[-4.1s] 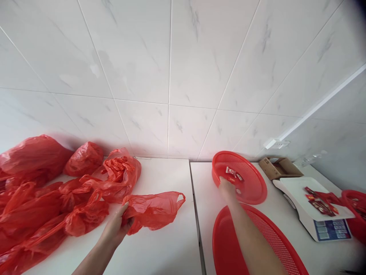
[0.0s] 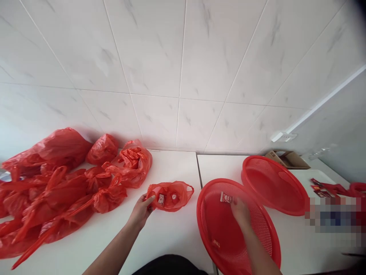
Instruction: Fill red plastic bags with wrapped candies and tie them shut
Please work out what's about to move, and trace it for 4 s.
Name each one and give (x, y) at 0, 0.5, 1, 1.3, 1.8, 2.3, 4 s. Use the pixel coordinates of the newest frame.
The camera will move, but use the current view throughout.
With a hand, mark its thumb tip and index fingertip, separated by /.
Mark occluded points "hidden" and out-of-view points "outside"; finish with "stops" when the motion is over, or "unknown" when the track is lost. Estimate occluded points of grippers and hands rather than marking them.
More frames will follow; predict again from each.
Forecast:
red plastic bag: (170, 196) (169, 196) (170, 197) (170, 197) (165, 201) (164, 200) (172, 220)
long red and white wrapped candies: (227, 199) (226, 197) (224, 207) (202, 194) (161, 203) (161, 203) hidden
left hand: (156, 195)/(153, 194) (153, 196)/(150, 195) (154, 196)/(150, 195) (155, 198)/(151, 195) (154, 196)/(149, 195) (146, 197)/(141, 197) (167, 195)/(170, 188)

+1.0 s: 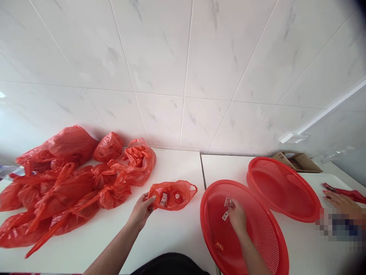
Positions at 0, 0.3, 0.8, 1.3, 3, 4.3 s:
red plastic bag: (173, 196) (173, 196) (167, 200) (167, 199) (171, 222) (174, 209)
long red and white wrapped candies: (228, 209) (206, 194) (164, 202) (164, 202) hidden hidden
left hand: (157, 195)/(153, 194) (158, 197)/(154, 193) (157, 195)/(153, 193) (150, 196)/(144, 196) (170, 195)/(173, 188) (152, 220)/(151, 221)
right hand: (230, 203)/(228, 198) (210, 190)/(211, 183) (213, 204)/(211, 201) unknown

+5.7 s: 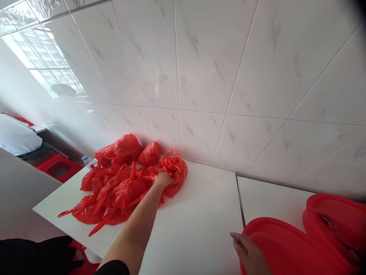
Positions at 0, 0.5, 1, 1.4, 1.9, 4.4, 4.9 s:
red plastic bag: hidden (170, 165) (157, 152) (221, 224) (234, 229) (222, 242) (231, 250)
left hand: (173, 173)/(170, 170) (170, 175)/(168, 171) (162, 168)/(168, 162) (211, 252)/(219, 253) (222, 238)/(218, 224) (201, 234)/(212, 221) (209, 234)/(217, 220)
right hand: (235, 239)/(230, 235) (231, 256)/(224, 249) (234, 254)/(229, 245) (221, 222)/(219, 215) (225, 231)/(227, 219) (231, 257)/(224, 247) outside

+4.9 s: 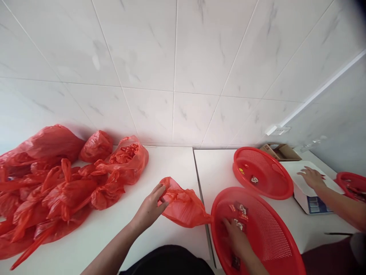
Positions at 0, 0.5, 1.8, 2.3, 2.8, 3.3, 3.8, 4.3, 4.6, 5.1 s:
red plastic bag: (183, 206) (177, 205) (180, 201) (183, 200) (182, 201) (179, 200) (172, 201) (175, 206) (176, 201) (179, 210)
handful of assorted wrapped candies: (238, 217) (237, 209) (176, 202) (176, 202) (176, 202) (176, 202) (176, 202) (176, 202) (176, 202) hidden
few dark and red wrapped candies: (236, 262) (236, 262) (236, 262) (237, 227) (231, 217) (226, 208) (178, 198) hidden hidden hidden
left hand: (166, 202)/(172, 189) (162, 199)/(166, 190) (161, 202)/(166, 180) (161, 201)/(165, 180) (160, 201)/(164, 182) (160, 200)/(165, 182) (160, 203)/(165, 181) (157, 201)/(161, 180) (154, 192)/(156, 175) (164, 194)/(169, 199)
right hand: (229, 235)/(223, 220) (229, 204)/(240, 201) (216, 204)/(215, 205) (282, 196)/(276, 190) unknown

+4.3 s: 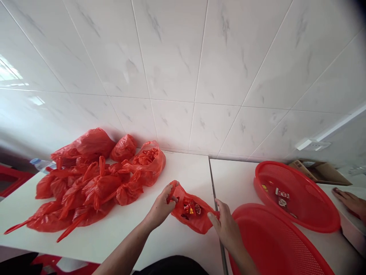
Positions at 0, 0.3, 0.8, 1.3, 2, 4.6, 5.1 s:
red plastic bag: (192, 211) (193, 205) (198, 213) (191, 229) (192, 224) (107, 177) (107, 177)
red plastic bag: hidden hidden hidden hidden hidden (145, 154) (182, 199)
left hand: (174, 203)/(178, 184) (172, 194)/(173, 178) (182, 197)/(186, 203) (188, 209)/(191, 211) (183, 206)/(184, 209) (142, 158)/(142, 159) (173, 198)/(170, 197)
right hand: (209, 213)/(213, 199) (222, 208)/(223, 213) (209, 190)/(203, 195) (193, 195)/(195, 209) (194, 202)/(188, 200) (188, 211)/(185, 208) (194, 201)/(195, 202)

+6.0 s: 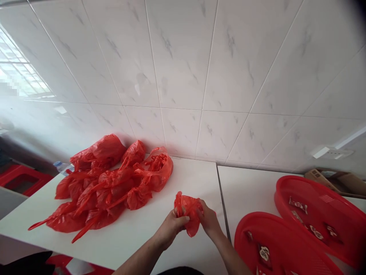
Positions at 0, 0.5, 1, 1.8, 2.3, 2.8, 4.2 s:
red plastic bag: (189, 212) (190, 226) (195, 226) (199, 224) (199, 220) (201, 221) (199, 224)
handful of red and white wrapped candies: (264, 254) (264, 254) (264, 254) (264, 254) (254, 246) (257, 235) (189, 218)
left hand: (190, 218)/(190, 217) (185, 209)/(187, 213) (177, 213)/(174, 215) (177, 207)/(177, 210) (180, 205)/(177, 209) (181, 207)/(180, 209) (184, 205)/(185, 206)

